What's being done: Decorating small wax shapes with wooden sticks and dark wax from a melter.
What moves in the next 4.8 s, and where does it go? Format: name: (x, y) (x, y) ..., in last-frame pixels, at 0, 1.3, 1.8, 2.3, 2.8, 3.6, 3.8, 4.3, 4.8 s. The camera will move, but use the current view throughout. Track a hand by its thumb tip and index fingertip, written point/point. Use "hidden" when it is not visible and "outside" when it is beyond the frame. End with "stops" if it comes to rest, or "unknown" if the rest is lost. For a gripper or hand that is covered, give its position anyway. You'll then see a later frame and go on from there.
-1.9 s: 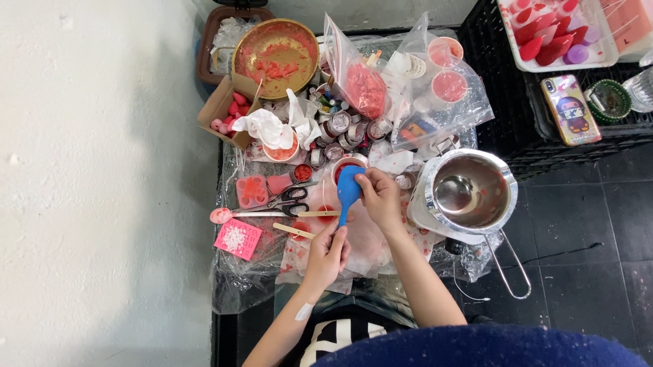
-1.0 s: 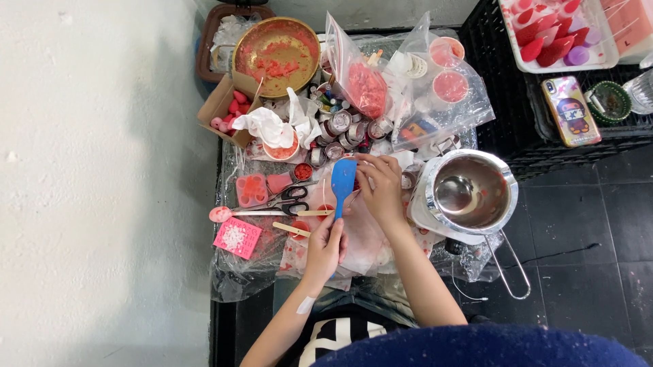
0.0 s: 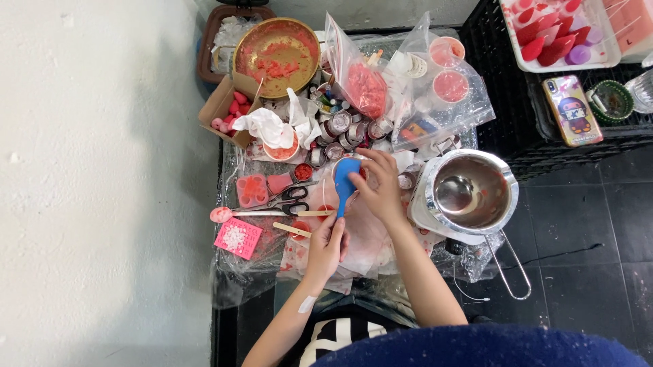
left hand: (342, 221)/(349, 208) (346, 218)/(338, 193) (343, 218)/(334, 190) (347, 220)/(340, 193) (344, 221)/(336, 193) (345, 228)/(340, 200) stops
right hand: (354, 173)/(356, 166) (350, 179)/(353, 178) (359, 176)/(356, 168) (349, 178)/(354, 175) (356, 173)/(362, 172) (350, 162)/(351, 153) (346, 166)/(351, 157) (358, 153)/(349, 158) (346, 166)/(349, 162)

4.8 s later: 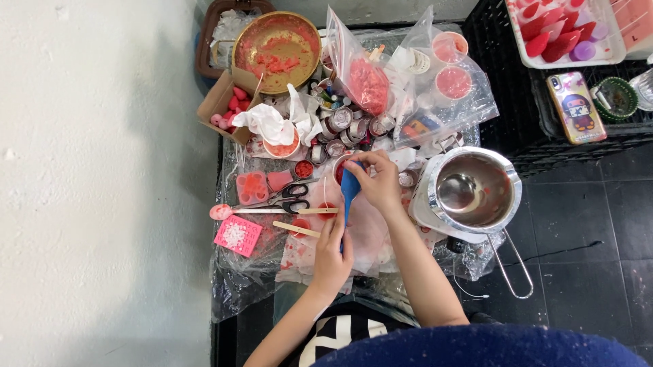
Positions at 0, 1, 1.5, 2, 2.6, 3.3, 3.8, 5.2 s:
right hand: (348, 165)/(351, 161) (363, 166)/(362, 162) (349, 175)/(351, 170) (353, 174)/(353, 169) stops

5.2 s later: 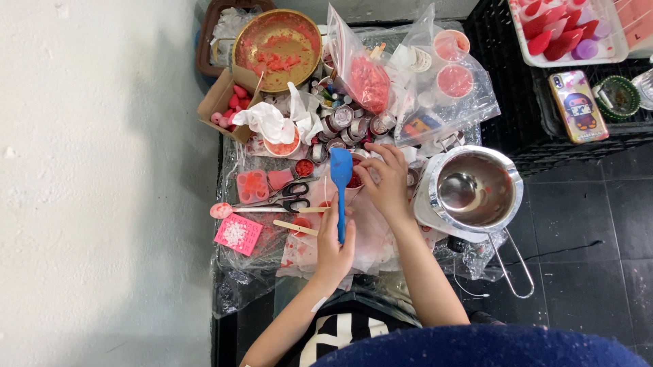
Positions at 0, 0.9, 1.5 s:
right hand: (357, 170)/(362, 167) (357, 168)/(362, 164) (345, 175)/(356, 153)

